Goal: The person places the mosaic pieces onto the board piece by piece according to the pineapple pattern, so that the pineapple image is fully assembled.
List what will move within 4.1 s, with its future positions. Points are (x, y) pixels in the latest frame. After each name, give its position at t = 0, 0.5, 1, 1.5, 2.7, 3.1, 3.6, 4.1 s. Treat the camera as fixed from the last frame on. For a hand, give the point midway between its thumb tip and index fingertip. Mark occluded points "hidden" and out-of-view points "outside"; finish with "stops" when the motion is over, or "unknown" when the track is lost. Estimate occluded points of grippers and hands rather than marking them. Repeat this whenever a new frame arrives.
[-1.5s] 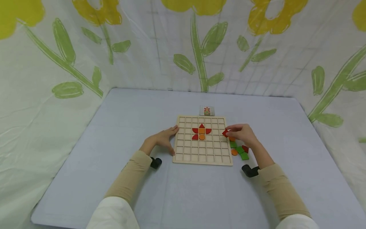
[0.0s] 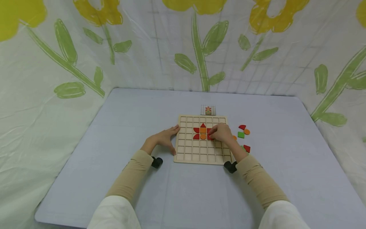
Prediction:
orange round piece: (247, 132) (247, 132) (247, 132) hidden (244, 131) (237, 130) (223, 131) (213, 135)
right hand: (207, 135) (207, 135) (211, 133) (242, 128) (243, 131) (235, 130) (221, 132) (211, 136)

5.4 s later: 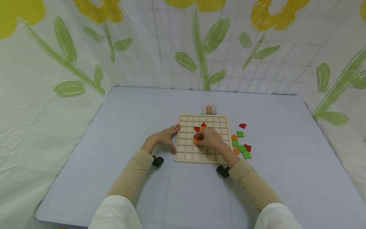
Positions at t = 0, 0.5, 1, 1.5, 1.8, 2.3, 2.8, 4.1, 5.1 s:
green square piece: (240, 134) (240, 134) (240, 134) (240, 135) (241, 134) (234, 134) (221, 138) (204, 142) (204, 143)
right hand: (194, 142) (208, 135) (240, 133) (239, 135) (239, 135) (231, 135) (219, 139) (201, 143) (229, 134)

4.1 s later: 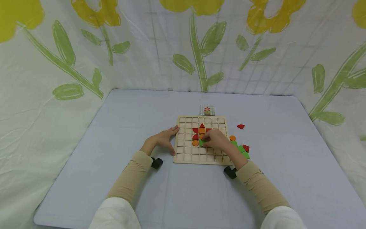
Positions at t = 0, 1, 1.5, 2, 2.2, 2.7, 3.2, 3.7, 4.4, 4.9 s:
orange round piece: (233, 138) (232, 137) (234, 136) (232, 134) (230, 134) (221, 138) (212, 143) stops
right hand: (199, 144) (227, 134) (230, 136) (229, 134) (226, 134) (218, 139) (208, 143) (206, 144) (207, 142) (226, 136)

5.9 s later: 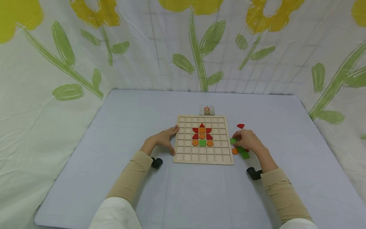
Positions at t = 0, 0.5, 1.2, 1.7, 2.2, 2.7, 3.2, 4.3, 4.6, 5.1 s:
green square piece: (233, 141) (232, 139) (222, 142) (211, 144) (201, 147) (196, 149) stops
right hand: (231, 142) (229, 140) (218, 142) (208, 144) (196, 148) (192, 150) (192, 150) (230, 152) stops

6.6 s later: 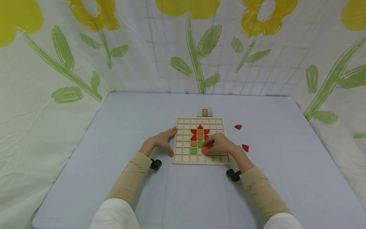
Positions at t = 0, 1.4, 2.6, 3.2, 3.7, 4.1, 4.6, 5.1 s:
green square piece: hidden hidden (236, 146) (235, 145) (236, 143) (236, 143) (233, 141) (222, 145)
right hand: (201, 151) (206, 148) (233, 146) (234, 145) (233, 144) (234, 144) (230, 143) (220, 147)

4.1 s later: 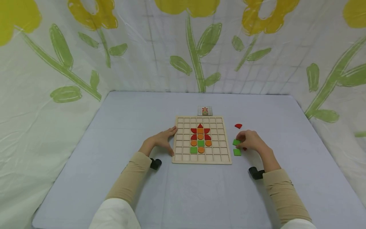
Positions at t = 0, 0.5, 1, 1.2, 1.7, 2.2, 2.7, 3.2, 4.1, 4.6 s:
green square piece: (236, 142) (233, 141) (222, 145) (218, 147) (211, 149) stops
red quarter-circle piece: (238, 126) (238, 126) (238, 126) (238, 126) (238, 126) (238, 126) (238, 126) (236, 125) (227, 132) (211, 144)
right hand: (234, 144) (230, 143) (221, 146) (216, 148) (208, 150) (208, 150) (216, 139) (236, 127) (224, 133) (208, 146)

